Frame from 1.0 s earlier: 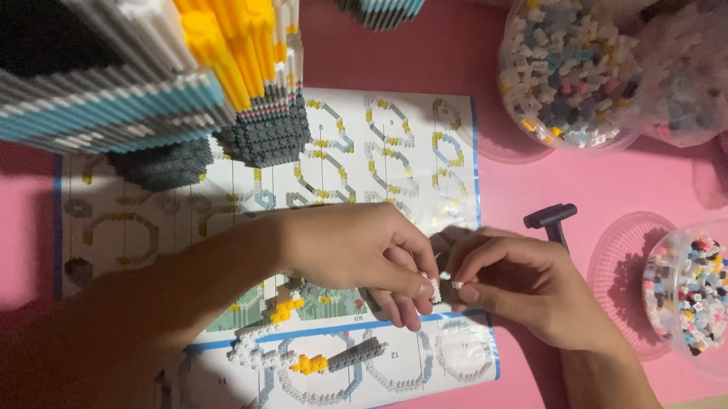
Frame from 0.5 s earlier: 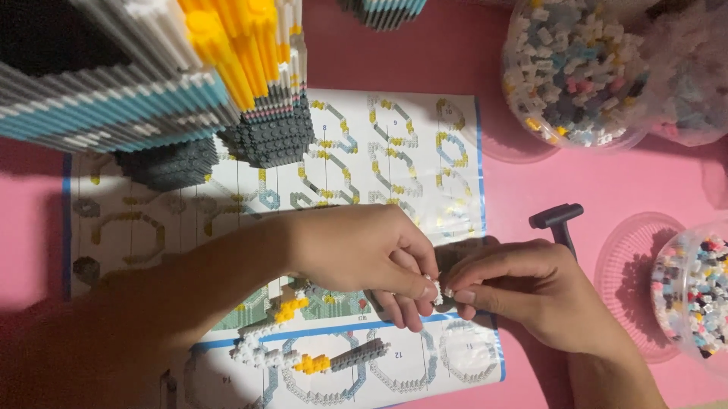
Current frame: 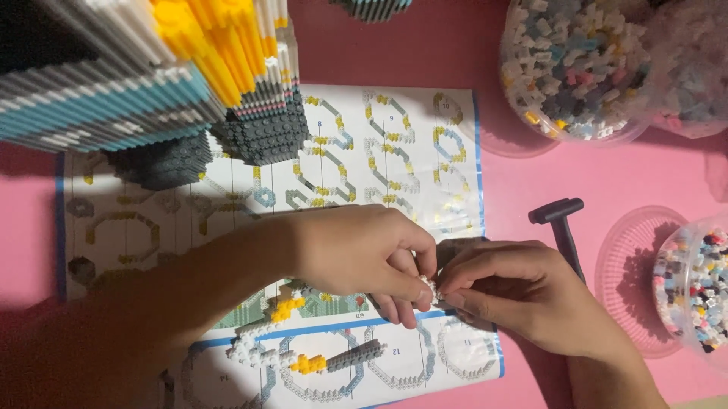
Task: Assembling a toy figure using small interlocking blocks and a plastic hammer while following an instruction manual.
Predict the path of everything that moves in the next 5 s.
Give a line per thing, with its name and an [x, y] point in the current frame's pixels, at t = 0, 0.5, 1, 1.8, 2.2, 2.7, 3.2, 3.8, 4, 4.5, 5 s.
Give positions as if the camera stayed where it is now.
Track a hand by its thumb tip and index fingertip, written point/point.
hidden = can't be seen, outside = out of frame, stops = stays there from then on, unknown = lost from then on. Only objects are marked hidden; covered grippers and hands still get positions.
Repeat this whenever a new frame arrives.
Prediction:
small white block assembly: [431, 289] [432, 288] [433, 288] [432, 286] [432, 287] [430, 285] [430, 288] [437, 286] [437, 289] [440, 291] [446, 283]
left hand: [432, 299]/[417, 300] [426, 281]/[425, 296] [429, 284]/[424, 297] [428, 283]/[424, 298] [428, 282]/[424, 295] [429, 281]/[426, 296] [429, 292]/[427, 303] [436, 293]/[429, 293] [441, 301]/[427, 297] [450, 306]/[438, 301] [453, 297]/[439, 297]
right hand: [453, 300]/[442, 301] [451, 296]/[436, 291] [456, 292]/[446, 289] [454, 290]/[443, 288] [456, 292]/[443, 288] [455, 296]/[439, 285] [457, 303]/[438, 287] [449, 301]/[442, 311] [448, 301]/[442, 318] [452, 301]/[463, 320] [462, 294]/[465, 316]

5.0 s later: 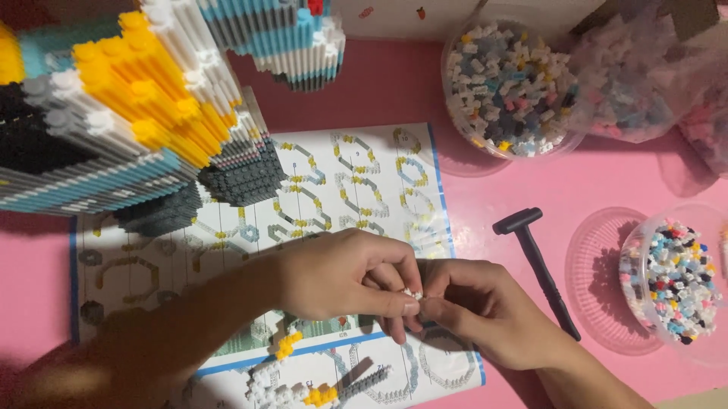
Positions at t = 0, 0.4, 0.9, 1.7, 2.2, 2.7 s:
left hand: [418, 306]/[409, 308] [423, 314]/[408, 309] [424, 302]/[411, 300] [423, 298]/[407, 296] [423, 300]/[411, 298] [421, 296]/[404, 289]
right hand: [426, 303]/[433, 323] [433, 296]/[446, 327] [428, 294]/[440, 319] [434, 284]/[436, 305] [427, 294]/[433, 310] [437, 274]/[440, 301]

